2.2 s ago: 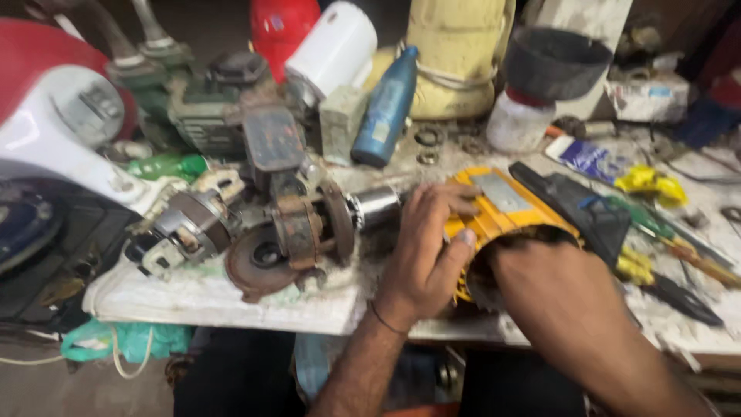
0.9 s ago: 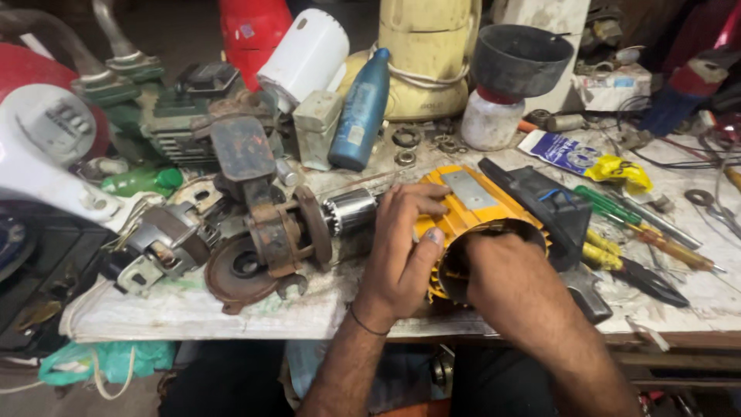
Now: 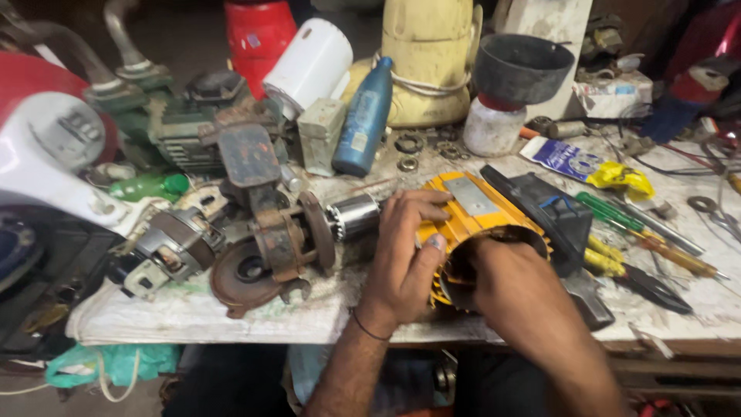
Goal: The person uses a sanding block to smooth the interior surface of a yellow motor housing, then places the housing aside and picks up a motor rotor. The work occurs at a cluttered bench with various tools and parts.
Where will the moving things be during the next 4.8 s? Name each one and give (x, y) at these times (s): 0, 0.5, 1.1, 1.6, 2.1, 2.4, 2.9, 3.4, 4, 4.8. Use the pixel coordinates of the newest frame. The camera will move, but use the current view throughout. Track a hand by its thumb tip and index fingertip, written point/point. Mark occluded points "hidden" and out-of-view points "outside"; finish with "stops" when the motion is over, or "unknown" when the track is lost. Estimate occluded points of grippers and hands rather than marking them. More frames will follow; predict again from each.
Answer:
left hand: (436, 240)/(439, 216) (436, 240)/(438, 219) (439, 247)/(441, 223) (438, 249)/(441, 225) (440, 251)/(442, 226) (439, 250)/(441, 225) (439, 252)/(441, 227) (442, 253)/(442, 228) stops
right hand: (482, 270)/(482, 267) (483, 280)/(473, 262) (475, 293)/(477, 274) (489, 290)/(485, 284) (488, 297)/(482, 288) (485, 293)/(481, 281) (502, 292)/(484, 266) (503, 296)/(503, 295) (498, 297)/(497, 292) (494, 297)/(479, 275)

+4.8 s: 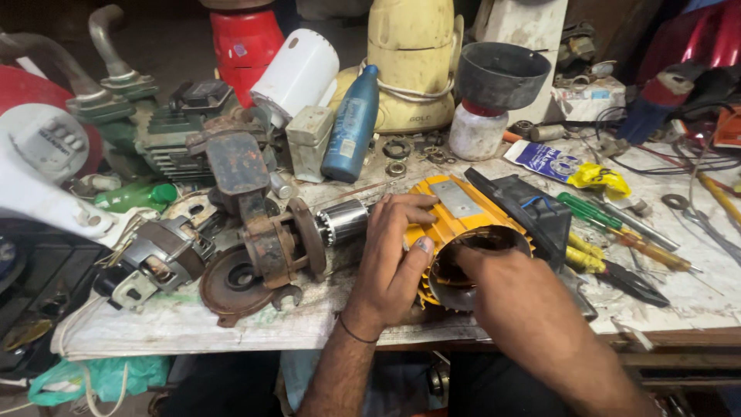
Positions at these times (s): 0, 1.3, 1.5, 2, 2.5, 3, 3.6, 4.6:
left hand: (426, 244)/(428, 219) (424, 248)/(426, 223) (425, 249)/(426, 224) (428, 251)/(428, 228) (427, 254)/(429, 230) (427, 257)/(429, 234) (427, 261)/(429, 238) (428, 264)/(428, 241)
right hand: (477, 283)/(461, 264) (474, 279)/(466, 269) (471, 277)/(465, 270) (470, 274)/(469, 271) (472, 277)/(472, 278) (474, 277)/(474, 279) (465, 286)/(466, 282) (468, 286)/(474, 289)

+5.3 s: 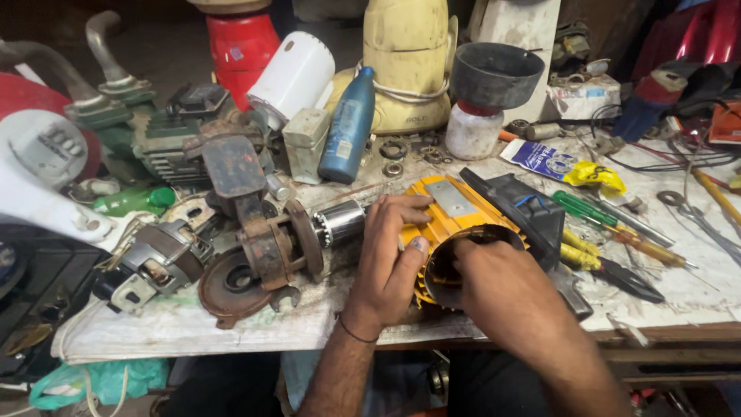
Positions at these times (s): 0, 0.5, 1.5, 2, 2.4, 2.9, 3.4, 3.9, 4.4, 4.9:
left hand: (421, 242)/(421, 221) (421, 247)/(423, 223) (421, 249)/(419, 210) (419, 252)/(411, 204) (419, 251)/(414, 205) stops
right hand: (469, 277)/(468, 270) (460, 283)/(466, 265) (476, 290)/(467, 275) (474, 287)/(463, 277) (470, 289)/(468, 282) (468, 290)/(472, 289) (472, 292)/(469, 284) (463, 282)/(463, 276) (464, 273)/(464, 275) (456, 279)/(459, 275)

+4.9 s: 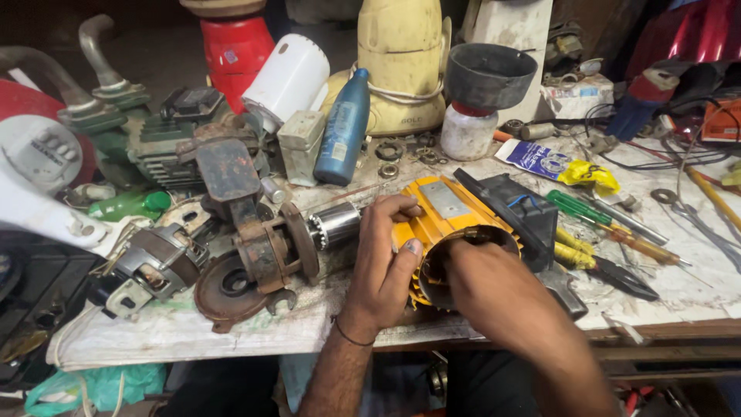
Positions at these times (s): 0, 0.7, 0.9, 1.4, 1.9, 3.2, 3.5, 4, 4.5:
left hand: (415, 245)/(411, 201) (414, 249)/(409, 204) (412, 249)/(407, 203) (414, 247)/(408, 203) (416, 252)/(409, 205) (417, 263)/(412, 215) stops
right hand: (451, 269)/(454, 266) (454, 275)/(457, 275) (460, 274)/(463, 275) (460, 277)/(461, 274) (453, 291)/(462, 276) (465, 300)/(461, 278) (463, 300)/(465, 283) (475, 300)/(470, 283) (478, 301)/(469, 280)

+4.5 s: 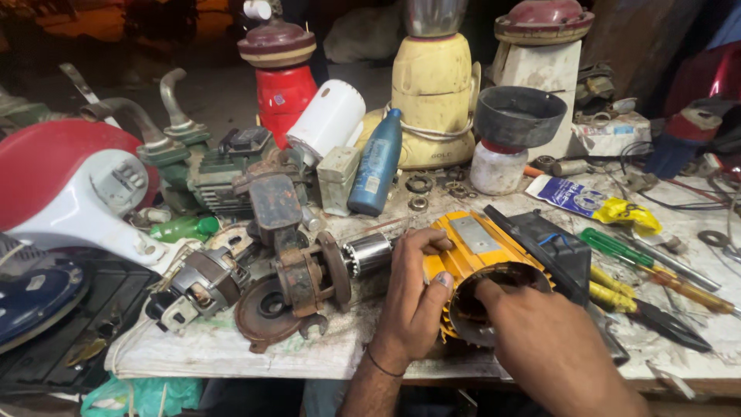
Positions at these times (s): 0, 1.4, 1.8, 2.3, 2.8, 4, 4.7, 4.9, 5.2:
folded reddish-brown sandpaper: hidden (666, 279) (605, 259) (592, 265) (577, 292) (549, 321) (526, 315) (518, 315) (516, 317)
left hand: (443, 277)/(439, 233) (435, 285)/(431, 243) (432, 288)/(428, 246) (429, 291)/(425, 247) (427, 293)/(423, 249) (508, 350)/(511, 315) (485, 322)/(481, 300) (475, 315)/(473, 301) (451, 303)/(450, 296)
right hand: (502, 319)/(493, 298) (699, 292)/(685, 268) (656, 265)/(635, 251) (611, 292)/(582, 234) (578, 322)/(573, 255) (552, 345)/(547, 275) (547, 337)/(557, 315) (549, 342)/(556, 325) (555, 352)/(567, 345)

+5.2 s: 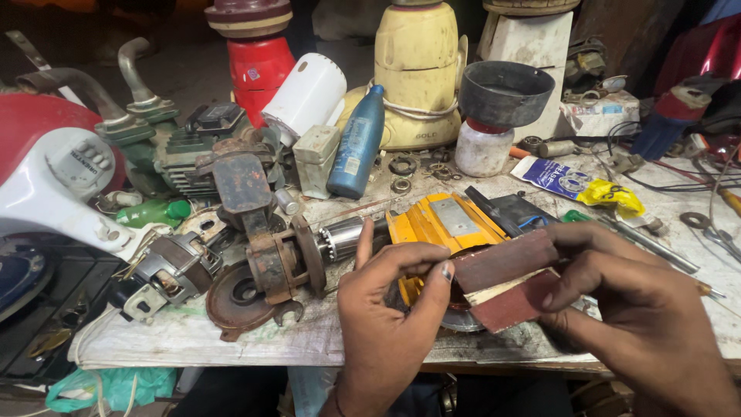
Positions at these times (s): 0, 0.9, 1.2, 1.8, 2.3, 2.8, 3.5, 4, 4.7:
folded reddish-brown sandpaper: (509, 280) (534, 289) (541, 290) (525, 289) (516, 292) (512, 296) (520, 276) (534, 276) (508, 274)
left hand: (444, 267)/(444, 260) (478, 318)/(480, 319) (486, 329)/(481, 334) (478, 306)/(461, 297) (480, 311)/(450, 244) (477, 314)/(451, 251) (481, 304)/(466, 258) (500, 333)/(480, 270) (469, 295)/(457, 260)
right hand: (546, 315)/(558, 307) (550, 313)/(561, 306) (563, 302)/(574, 308) (554, 309)/(554, 295) (564, 325)/(552, 297) (569, 329)/(547, 301) (556, 298)/(557, 260) (550, 283)/(564, 227) (548, 288)/(539, 244)

